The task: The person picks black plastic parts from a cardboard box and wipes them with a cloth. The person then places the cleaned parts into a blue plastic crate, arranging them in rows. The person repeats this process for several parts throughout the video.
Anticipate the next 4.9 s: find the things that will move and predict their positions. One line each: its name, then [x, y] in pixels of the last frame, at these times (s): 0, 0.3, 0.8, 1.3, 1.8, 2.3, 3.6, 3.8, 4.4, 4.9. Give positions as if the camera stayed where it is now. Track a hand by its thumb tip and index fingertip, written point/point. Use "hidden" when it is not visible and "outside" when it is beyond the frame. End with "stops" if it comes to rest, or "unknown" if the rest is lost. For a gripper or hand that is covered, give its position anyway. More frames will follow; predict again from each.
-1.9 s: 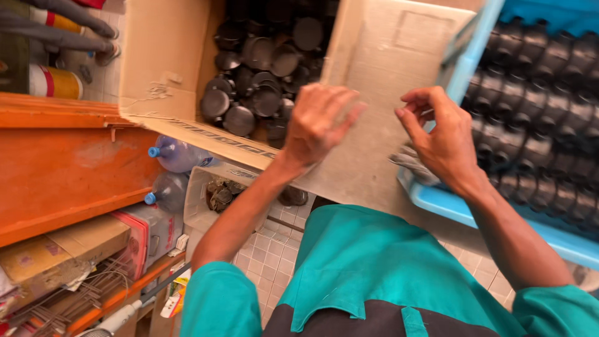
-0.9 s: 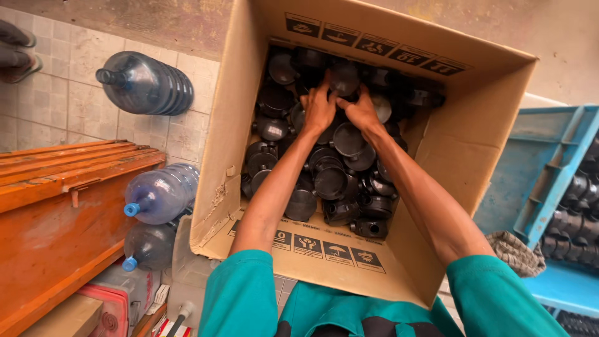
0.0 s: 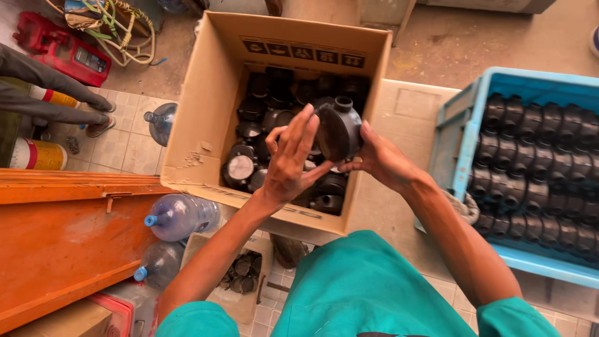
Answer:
black round plastic part: [338, 131] [417, 190] [422, 206] [442, 208] [459, 210] [467, 207] [473, 211] [474, 214] [464, 207] [465, 203]
grey checked cloth: [463, 208] [463, 208] [442, 202] [472, 206] [484, 208] [481, 214] [443, 230] [437, 253] [491, 202] [482, 193]
left hand: [337, 159]/[317, 120] [417, 214]/[436, 180] [421, 228]/[425, 196] [437, 225]/[460, 199] [457, 227]/[476, 210] [465, 225]/[482, 206] [480, 261]/[487, 190] [481, 264]/[484, 188] [475, 237]/[485, 182] [468, 220]/[481, 185]
right hand: [362, 125]/[334, 136] [433, 186]/[412, 195] [440, 212]/[442, 201] [469, 218]/[474, 200] [470, 228]/[475, 211] [478, 237]/[482, 222] [484, 207]/[466, 204] [491, 203]/[463, 201] [481, 229]/[491, 211] [483, 205]/[487, 191]

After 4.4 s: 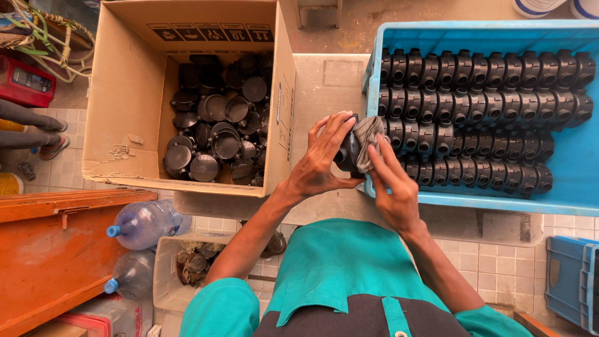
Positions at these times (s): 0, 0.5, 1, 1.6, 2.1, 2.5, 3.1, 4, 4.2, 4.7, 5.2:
black round plastic part: [349, 150] [353, 147] [354, 146] [362, 150] [358, 147] [356, 141] [367, 135] [360, 131] [362, 143] [360, 135] [370, 150]
grey checked cloth: [369, 140] [366, 135] [369, 144] [373, 166] [393, 155] [367, 144] [388, 166] [389, 165] [386, 141] [383, 158] [398, 159]
left hand: [368, 177]/[355, 121] [364, 164]/[356, 126] [368, 168]/[356, 126] [372, 174]/[365, 126] [362, 176]/[357, 120] [359, 163]/[361, 119] [371, 179]/[363, 108] [363, 152]/[369, 121] [366, 159]/[374, 134] [368, 157]/[363, 122] [366, 172]/[374, 127]
right hand: [369, 168]/[368, 148] [371, 147]/[368, 132] [371, 154]/[364, 142] [365, 164]/[379, 126] [413, 144]/[407, 125] [369, 159]/[367, 141] [379, 145]/[393, 123] [398, 130]/[392, 116] [384, 143]/[385, 124] [379, 152]/[392, 128] [406, 131]/[403, 115]

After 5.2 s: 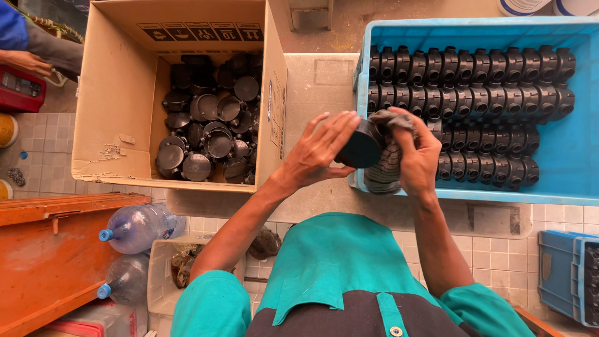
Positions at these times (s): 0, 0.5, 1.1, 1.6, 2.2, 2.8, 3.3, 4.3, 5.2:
black round plastic part: [359, 143] [351, 125] [368, 132] [362, 126] [328, 116] [326, 125] [435, 148] [448, 140] [452, 135]
grey checked cloth: [387, 152] [367, 162] [386, 165] [384, 155] [393, 163] [356, 166] stops
left hand: [356, 166]/[362, 120] [360, 146]/[340, 101] [353, 157]/[350, 107] [360, 150]/[357, 98] [337, 134]/[309, 92] [339, 150]/[308, 102] [438, 177]/[420, 133] [429, 156]/[436, 126] [250, 103]/[238, 86]
right hand: [394, 124]/[391, 108] [373, 157]/[378, 136] [384, 134]/[395, 108] [385, 125]/[389, 106] [397, 151]/[398, 134] [363, 152]/[370, 124] [430, 173]/[462, 130] [449, 158]/[459, 124] [293, 112]/[293, 93]

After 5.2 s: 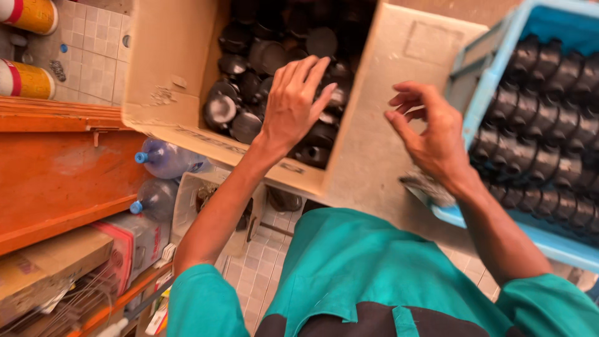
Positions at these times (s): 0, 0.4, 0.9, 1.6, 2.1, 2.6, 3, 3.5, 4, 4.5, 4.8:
black round plastic part: hidden [310, 35] [316, 27] [323, 15] [451, 174] [436, 190] [440, 203] [457, 206] [465, 196] [468, 197] [462, 175]
grey checked cloth: [426, 188] [426, 188] [426, 188] [426, 188] [429, 182] [432, 176] [452, 186] [467, 165] [477, 183] [476, 159] [470, 186]
left hand: [333, 84]/[325, 59] [307, 40]/[300, 15] [320, 32]/[313, 10] [324, 51]/outside [462, 208]/[471, 149] [434, 203]/[439, 170] [439, 220]/[448, 182] [457, 227]/[467, 186] [468, 215]/[477, 172] [469, 211]/[480, 170] [461, 186]/[485, 162]
right hand: [388, 114]/[397, 89] [310, 52]/[320, 17] [338, 43]/[337, 20] [334, 41]/[356, 15] [455, 170]/[444, 157] [436, 184]/[439, 173] [473, 196]/[477, 183] [465, 185]/[475, 172] [461, 208]/[471, 200] [476, 174]/[483, 158] [435, 185]/[479, 159]

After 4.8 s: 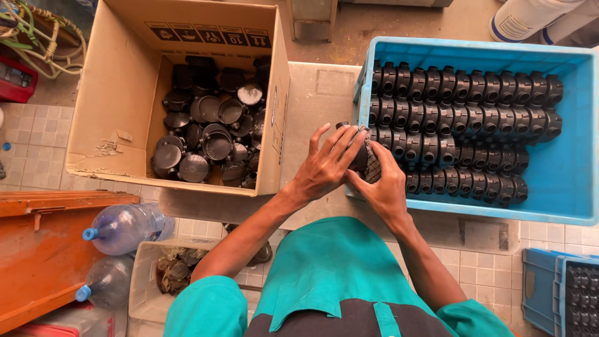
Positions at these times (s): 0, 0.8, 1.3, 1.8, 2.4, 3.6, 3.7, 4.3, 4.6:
black round plastic part: [356, 151] [345, 155] [353, 154] [357, 162] [351, 156] [346, 145] [351, 149] [343, 134] [348, 137]
grey checked cloth: [372, 164] [367, 178] [367, 142] [369, 136] [365, 162] [377, 134] [377, 137] [368, 138] [369, 169]
left hand: [362, 163]/[364, 135] [348, 175]/[339, 131] [355, 169]/[356, 135] [368, 177]/[366, 146] [361, 170]/[359, 139] [351, 166]/[357, 129] [352, 171]/[360, 136] [358, 160]/[353, 118] [357, 159]/[349, 119]
right hand: [347, 170]/[370, 142] [384, 155]/[377, 146] [365, 160]/[367, 147] [370, 153]/[371, 140] [346, 176]/[367, 147] [372, 159]/[371, 149] [374, 161]/[373, 153] [364, 152]/[375, 136] [382, 134]/[388, 127]

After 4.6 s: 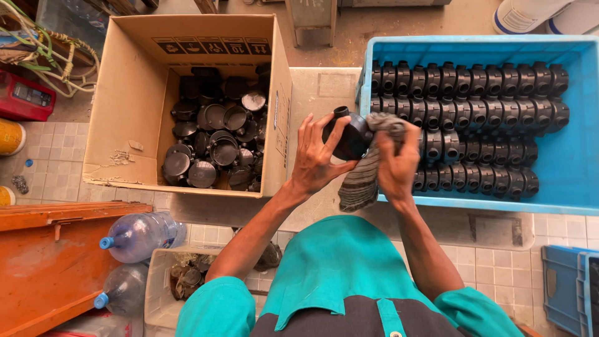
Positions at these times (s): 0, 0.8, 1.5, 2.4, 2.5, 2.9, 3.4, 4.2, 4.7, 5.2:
black round plastic part: [347, 135] [353, 135] [357, 142] [359, 147] [358, 148] [361, 154] [362, 142] [365, 144] [360, 145] [361, 152]
grey checked cloth: [369, 165] [363, 162] [367, 173] [376, 158] [377, 157] [375, 163] [373, 173] [372, 170] [382, 161] [378, 181]
left hand: [358, 157]/[348, 117] [343, 148]/[367, 126] [346, 152]/[372, 131] [349, 163]/[374, 136] [350, 166]/[375, 142] [358, 169]/[376, 143] [366, 167]/[361, 121] [363, 159]/[373, 127] [360, 164]/[363, 121] [354, 180]/[369, 131]
right hand: [381, 130]/[387, 123] [376, 159]/[379, 135] [385, 135]/[388, 127] [373, 161]/[383, 135] [374, 167]/[382, 142] [376, 160]/[382, 140] [368, 153]/[387, 129] [371, 163]/[389, 141] [372, 159]/[386, 149] [370, 162]/[383, 139]

